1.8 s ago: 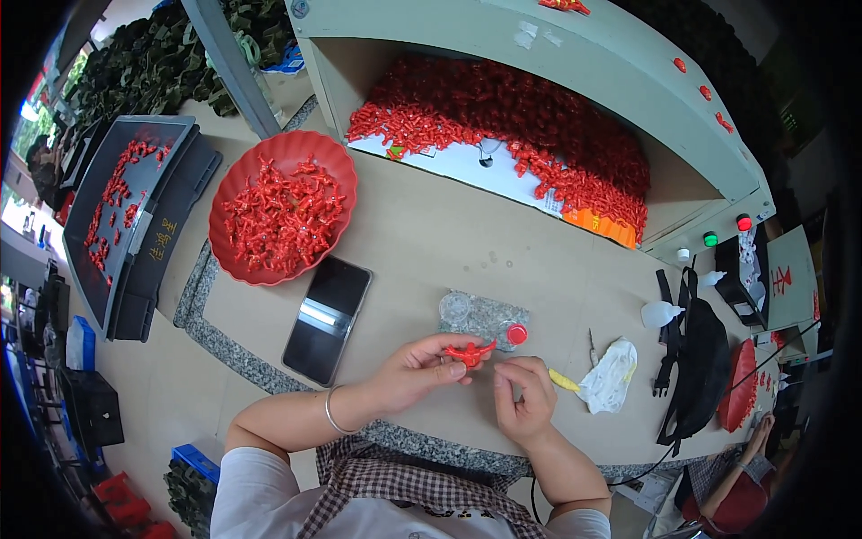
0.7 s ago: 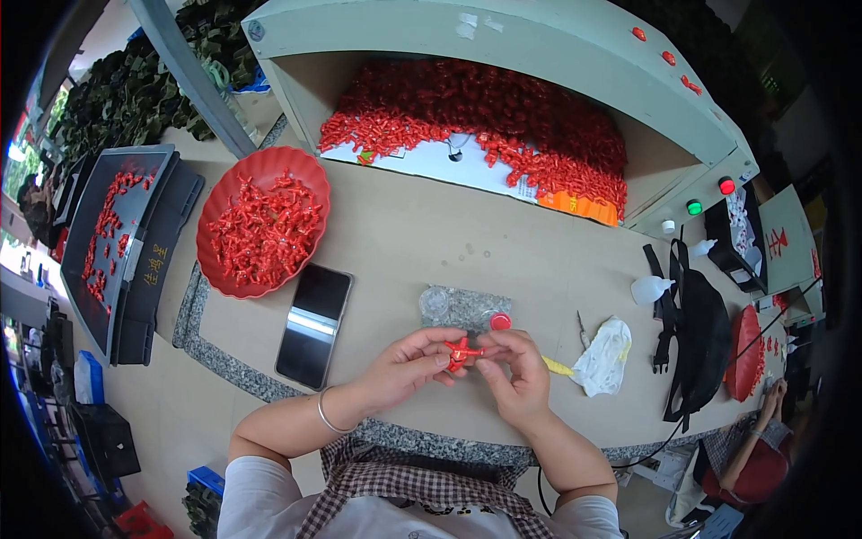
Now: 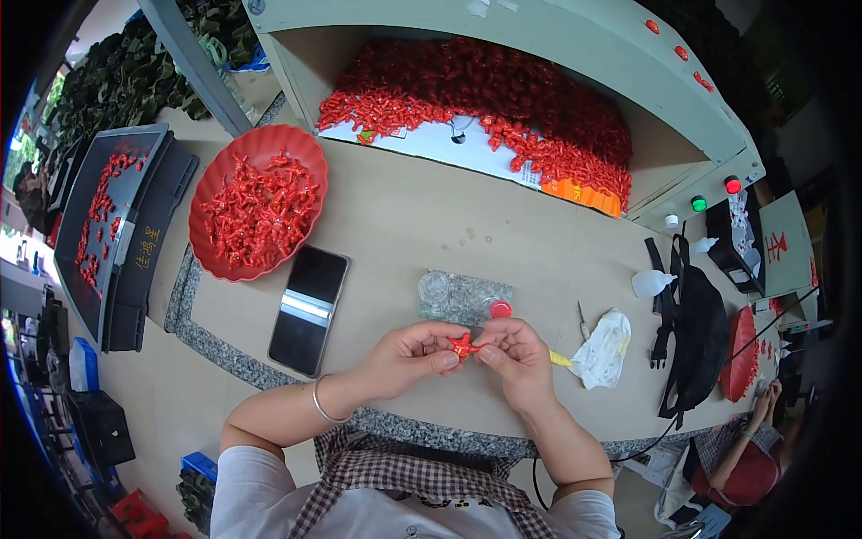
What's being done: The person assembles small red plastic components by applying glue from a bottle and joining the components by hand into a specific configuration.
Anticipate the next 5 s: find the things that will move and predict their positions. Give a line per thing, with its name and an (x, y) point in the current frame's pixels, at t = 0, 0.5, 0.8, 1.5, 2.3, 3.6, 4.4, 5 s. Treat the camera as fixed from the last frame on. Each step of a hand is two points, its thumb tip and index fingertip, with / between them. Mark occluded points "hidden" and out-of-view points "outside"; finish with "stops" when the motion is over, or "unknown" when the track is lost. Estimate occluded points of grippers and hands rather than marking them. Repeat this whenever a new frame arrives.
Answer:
small red plastic limb: (478, 348) (481, 350) (498, 345) (518, 376) stops
white plastic glue bottle: (651, 283) (651, 283) (651, 283) (651, 283) (625, 299) (544, 307) (543, 307) (622, 278)
left hand: (452, 358)/(466, 333) (451, 355)/(471, 333) (445, 351)/(467, 332) (432, 345)/(450, 323) (442, 347)/(459, 324) (446, 356)/(465, 335) (448, 356)/(463, 324) (450, 360)/(468, 335)
right hand: (482, 349)/(487, 325) (492, 346)/(491, 323) (510, 342)/(509, 319) (578, 364)/(588, 350) (617, 306)/(628, 287) (562, 322)/(552, 292) (561, 321)/(551, 290) (613, 285)/(625, 270)

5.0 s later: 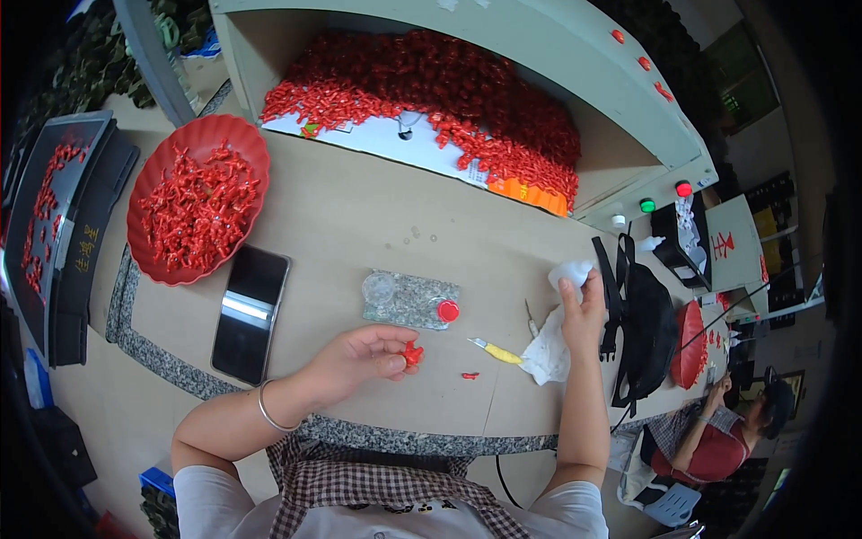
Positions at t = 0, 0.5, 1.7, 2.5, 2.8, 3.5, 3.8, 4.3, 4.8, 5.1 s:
small red plastic limb: (470, 376) (470, 376) (466, 338) (463, 313) (459, 312) (462, 312) (468, 312) (429, 356) (423, 354) (420, 353)
right hand: (560, 283)/(572, 269) (591, 308)/(609, 292) (473, 343)/(476, 333) (469, 312)/(471, 301) (465, 313)/(468, 302) (468, 310)/(472, 299) (475, 316)/(484, 300) (441, 361)/(452, 351) (431, 359)/(441, 353) (431, 356)/(435, 357)

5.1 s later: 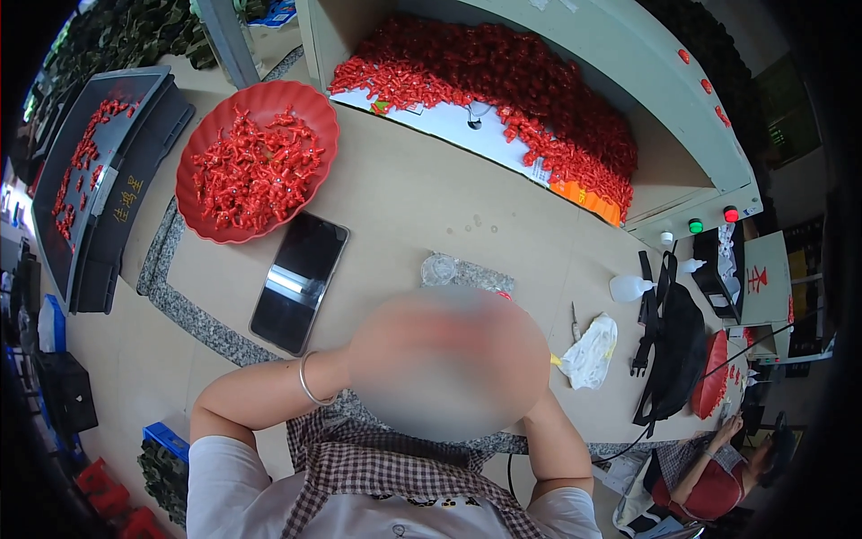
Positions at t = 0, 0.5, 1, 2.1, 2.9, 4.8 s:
right hand: (478, 345)/(483, 347) (476, 346)/(477, 349) (476, 349)/(475, 356) (469, 332)/(479, 337) (466, 332)/(478, 333) unknown

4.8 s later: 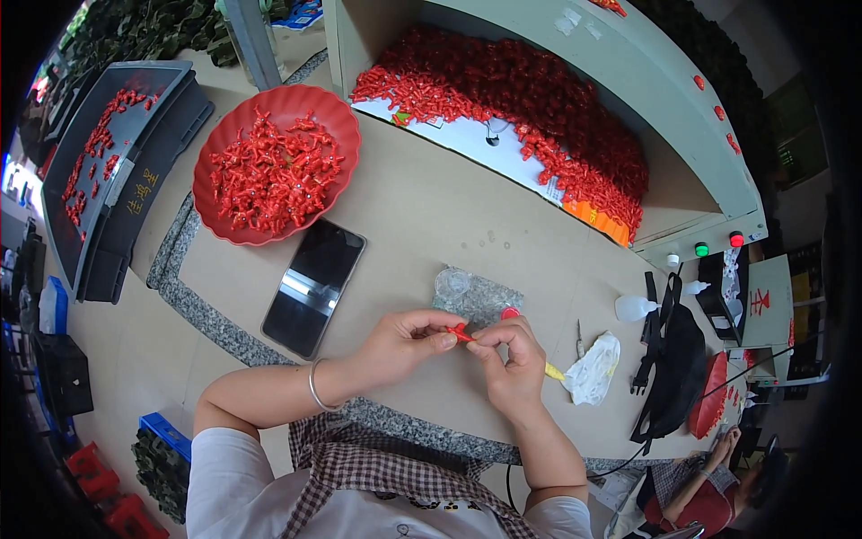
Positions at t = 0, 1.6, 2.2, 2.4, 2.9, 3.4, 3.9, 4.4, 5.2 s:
red plastic figure body: (458, 330) (457, 330) (457, 329) (457, 329) (459, 330) (463, 332) (461, 334) (458, 315) (354, 228)
small red plastic limb: hidden hidden hidden (466, 337) (469, 338) (474, 338) (474, 342) (471, 328) (370, 235)
left hand: (451, 340)/(463, 323) (451, 340)/(462, 323) (451, 338)/(462, 323) (451, 338)/(462, 323) (453, 339)/(464, 324) (455, 336)/(465, 319) (458, 348)/(465, 315) (451, 327)/(464, 313) (348, 248)/(352, 219)

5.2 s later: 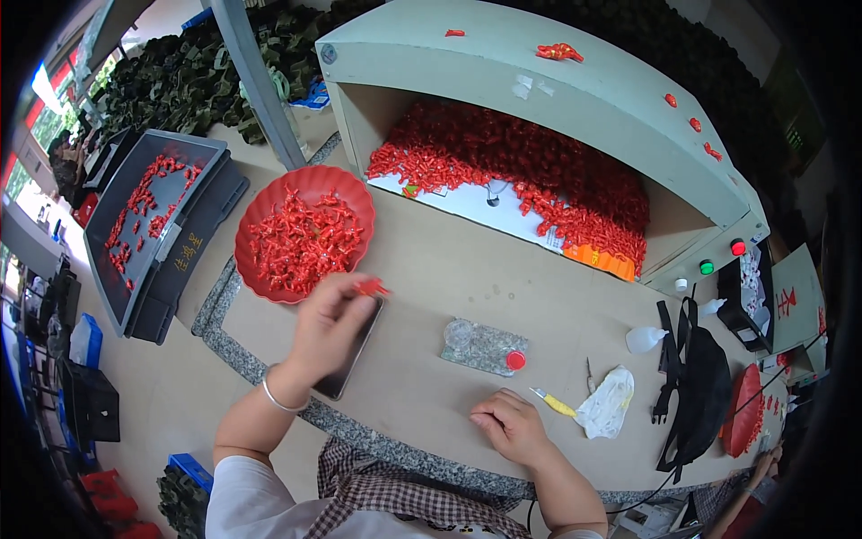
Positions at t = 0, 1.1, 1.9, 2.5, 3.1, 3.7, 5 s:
small red plastic limb: hidden hidden hidden hidden hidden (499, 399) (530, 366)
left hand: (366, 304)/(369, 280) (519, 184)/(517, 175) (477, 406)/(492, 390) (467, 405)/(484, 397) (469, 410)/(486, 402) (479, 407)/(488, 404) (474, 400)/(489, 396)
right hand: (473, 418)/(478, 414) (479, 408)/(478, 391) (489, 409)/(502, 394) (592, 263)/(596, 254) (600, 236)/(602, 226) (505, 405)/(513, 391) (547, 380)/(541, 370)

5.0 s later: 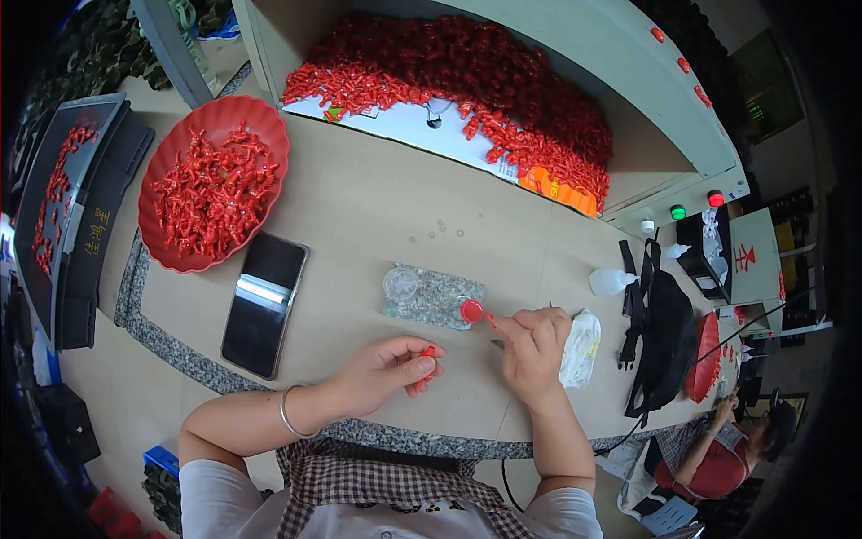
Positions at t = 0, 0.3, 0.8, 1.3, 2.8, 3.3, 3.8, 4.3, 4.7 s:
small red plastic limb: (488, 318) (480, 319) (478, 320) (479, 321) (448, 359) (441, 361) (444, 363) hidden hidden
right hand: (507, 332)/(501, 323) (500, 339)/(488, 325) (499, 345)/(483, 325) (501, 347)/(485, 327) (467, 367)/(458, 363) (448, 363)/(449, 356) (437, 370)/(446, 357) stops

